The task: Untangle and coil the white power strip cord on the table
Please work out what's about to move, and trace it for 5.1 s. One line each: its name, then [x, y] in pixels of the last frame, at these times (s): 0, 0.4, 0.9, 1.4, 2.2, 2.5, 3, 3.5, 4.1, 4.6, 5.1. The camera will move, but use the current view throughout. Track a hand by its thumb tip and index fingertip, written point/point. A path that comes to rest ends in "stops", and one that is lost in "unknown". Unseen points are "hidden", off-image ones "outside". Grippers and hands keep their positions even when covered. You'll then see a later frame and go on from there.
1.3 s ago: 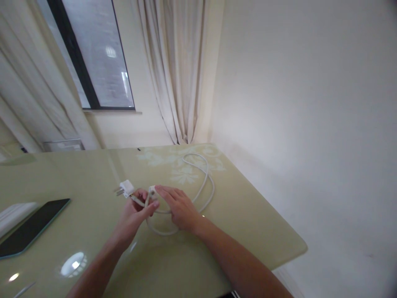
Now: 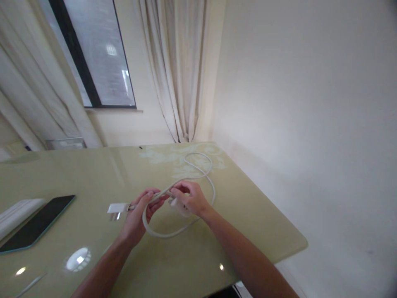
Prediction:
white power strip with cord: [171, 190] [167, 191] [210, 187] [225, 223] [176, 184] [173, 186] [174, 165] [169, 162] [171, 172] [175, 171] [177, 170]
right hand: [170, 192]/[170, 192] [167, 196]/[168, 194] [275, 153]/[272, 155] [261, 123]/[260, 124] [202, 173]/[209, 179] [189, 183]/[190, 189] [180, 157]/[181, 160] [165, 168]/[166, 145] [166, 164]/[166, 164] [181, 163]/[170, 151] [181, 168]/[172, 148]

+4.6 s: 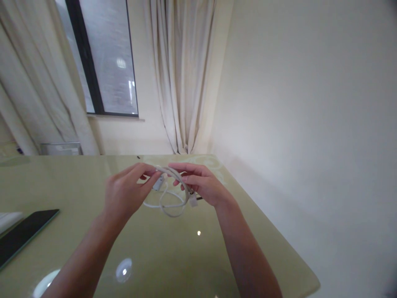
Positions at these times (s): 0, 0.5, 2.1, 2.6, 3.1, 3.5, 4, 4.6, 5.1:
white power strip with cord: [174, 189] [176, 188] [168, 232] [164, 203] [159, 148] [165, 186] [153, 197] [149, 207] [141, 207]
left hand: [159, 170]/[156, 174] [168, 171]/[175, 169] [146, 241]/[132, 248] unknown
right hand: [180, 181]/[170, 166] [180, 186]/[172, 164] [234, 195]/[239, 190] [283, 178]/[287, 176] [236, 140]/[239, 149] [193, 194]/[193, 199] [152, 182]/[159, 184] [156, 211]/[151, 210] [154, 206]/[156, 209]

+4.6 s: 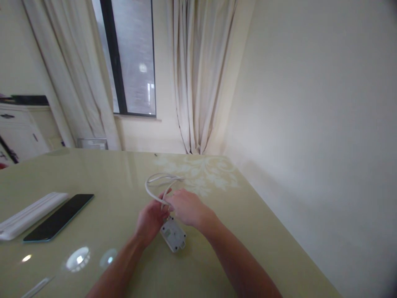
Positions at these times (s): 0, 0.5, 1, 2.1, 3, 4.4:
white power strip with cord: [165, 201] [159, 201] [159, 207] [168, 201] [165, 210] [194, 199]
left hand: [165, 202]/[169, 190] [156, 194]/[160, 189] [169, 203]/[171, 200] [162, 196]/[161, 193] [156, 200]/[157, 191] [181, 217]/[184, 227]
right hand: [172, 205]/[167, 205] [169, 201]/[171, 204] [164, 191]/[165, 194] [179, 183]/[180, 192] [170, 187]/[173, 191] [225, 154]/[221, 161]

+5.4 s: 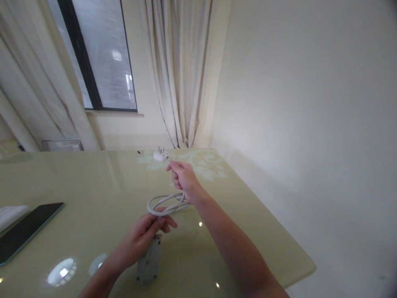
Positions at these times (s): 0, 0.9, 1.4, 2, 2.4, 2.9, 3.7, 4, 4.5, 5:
white power strip with cord: [166, 209] [185, 195] [158, 196] [166, 194] [166, 193] [166, 195] [162, 195] [162, 194] [159, 190] [157, 167]
left hand: [166, 220]/[170, 226] [162, 212]/[156, 230] [140, 199]/[140, 200] [154, 199]/[149, 193] [153, 199]/[147, 191] [150, 203]/[142, 193] [135, 201]/[131, 195] [151, 207]/[153, 199] [162, 205]/[164, 201] [148, 147]/[151, 152]
right hand: [169, 159]/[169, 170] [224, 145]/[220, 148] [185, 150]/[180, 158] [194, 199]/[190, 193] [199, 193]/[200, 196] [205, 194]/[207, 199] [200, 189]/[200, 193] [198, 190]/[198, 186] [191, 191]/[190, 191] [195, 183]/[192, 188]

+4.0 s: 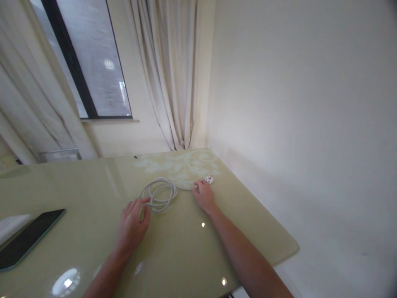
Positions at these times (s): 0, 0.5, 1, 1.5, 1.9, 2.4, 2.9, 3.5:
white power strip with cord: [159, 195] [157, 191] [152, 169] [150, 154] [159, 155] [128, 153] [150, 158] [170, 182]
left hand: [149, 207]/[151, 200] [160, 204]/[162, 201] [141, 151]/[146, 155] [110, 144]/[123, 142] [116, 147]/[126, 144] [108, 160]/[110, 157] [151, 169]/[152, 168] [168, 160]/[176, 171]
right hand: [194, 188]/[194, 185] [187, 190]/[187, 190] [189, 182]/[188, 187] [188, 184]/[190, 175] [166, 191]/[170, 183] [191, 143]/[193, 143] [183, 141]/[190, 141] [190, 140]/[198, 137]

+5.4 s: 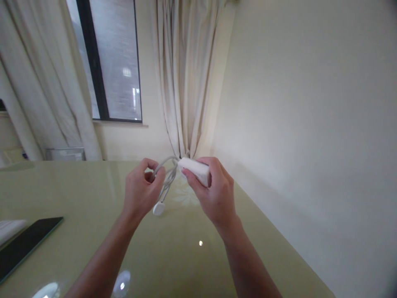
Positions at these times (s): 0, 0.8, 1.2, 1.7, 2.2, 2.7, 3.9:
white power strip with cord: [172, 176] [177, 183] [175, 185] [178, 178] [172, 181] [172, 191] [186, 193]
right hand: [185, 171]/[195, 164] [181, 174]/[188, 166] [177, 178]/[182, 166] [177, 177]/[183, 165] [179, 186]/[175, 166] [194, 164]/[193, 164] [267, 156]/[258, 156]

